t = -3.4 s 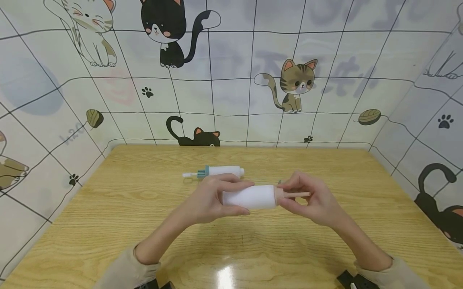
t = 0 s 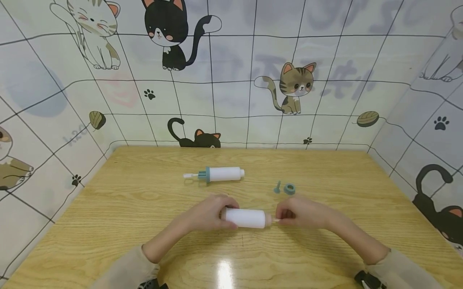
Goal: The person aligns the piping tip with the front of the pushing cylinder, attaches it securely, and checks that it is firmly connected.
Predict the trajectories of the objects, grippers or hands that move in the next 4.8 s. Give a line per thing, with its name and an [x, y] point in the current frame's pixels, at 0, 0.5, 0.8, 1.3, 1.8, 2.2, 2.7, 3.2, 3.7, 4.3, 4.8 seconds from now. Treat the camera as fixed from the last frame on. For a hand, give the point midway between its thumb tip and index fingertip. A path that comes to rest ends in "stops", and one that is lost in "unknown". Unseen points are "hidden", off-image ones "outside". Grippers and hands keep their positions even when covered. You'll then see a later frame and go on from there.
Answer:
left hand: [241, 220] [241, 218] [242, 215] [244, 202] [246, 195] [250, 190] [254, 186] [257, 185] [262, 183] [272, 182] [282, 182]
right hand: [282, 224] [282, 224] [283, 222] [284, 212] [294, 195] [301, 184] [303, 179] [299, 182] [293, 185] [292, 190] [294, 193]

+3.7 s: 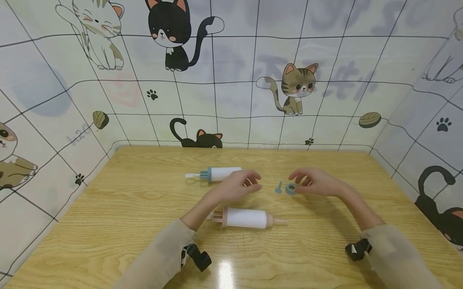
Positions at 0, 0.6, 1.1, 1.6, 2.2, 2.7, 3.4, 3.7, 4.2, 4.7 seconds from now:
thin teal piping tip: [279, 189] [279, 189] [279, 189] [280, 189] [278, 191] [275, 188] [272, 178] [266, 180] [261, 180] [260, 182]
teal screw-on collar ring: [291, 189] [292, 190] [294, 192] [294, 192] [294, 193] [296, 190] [298, 183] [295, 181] [289, 180] [282, 180]
left hand: [264, 183] [274, 182] [284, 183] [287, 185] [284, 186] [280, 182] [276, 182] [272, 182] [266, 182] [263, 186]
right hand: [294, 185] [294, 191] [295, 194] [296, 194] [295, 194] [299, 190] [301, 183] [298, 182] [293, 183] [286, 183]

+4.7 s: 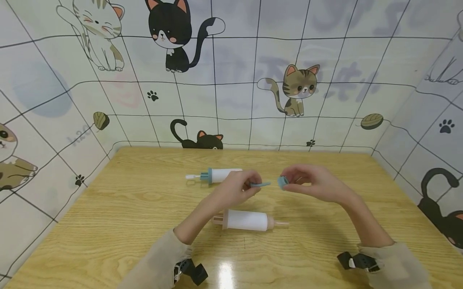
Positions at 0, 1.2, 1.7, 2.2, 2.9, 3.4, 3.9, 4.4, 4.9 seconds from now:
thin teal piping tip: [261, 185] [264, 187] [265, 186] [269, 186] [275, 185] stops
teal screw-on collar ring: [283, 182] [274, 184] [273, 185] [273, 184] [271, 184] [269, 185] [268, 185] stops
right hand: [287, 185] [280, 186] [279, 186] [279, 185] [277, 186] [275, 186] [273, 186] [272, 187] [270, 188]

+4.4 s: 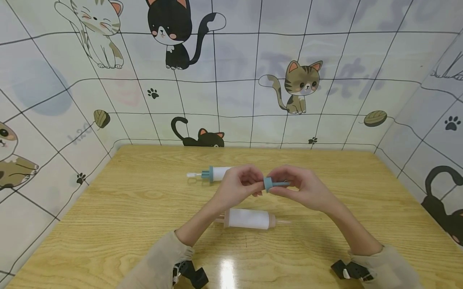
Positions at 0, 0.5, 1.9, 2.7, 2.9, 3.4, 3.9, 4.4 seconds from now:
teal screw-on collar ring: [268, 184] [267, 184] [270, 180] [272, 178] stops
left hand: [268, 184] [267, 184] [267, 181] [255, 170] [250, 167] [238, 164] [230, 168] [228, 176]
right hand: [274, 186] [271, 186] [274, 183] [277, 180] stops

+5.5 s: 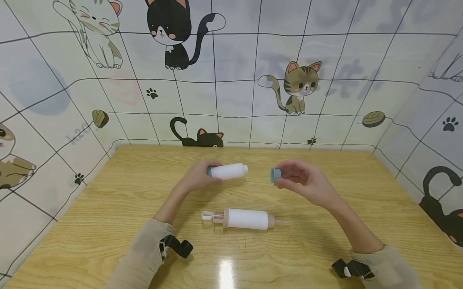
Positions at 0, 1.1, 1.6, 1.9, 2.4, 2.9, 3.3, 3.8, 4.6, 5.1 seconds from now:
white and teal piping syringe: [224, 172] [236, 168] [232, 174] [232, 178] stops
left hand: [226, 175] [239, 173] [236, 179] [237, 183] [240, 186] stops

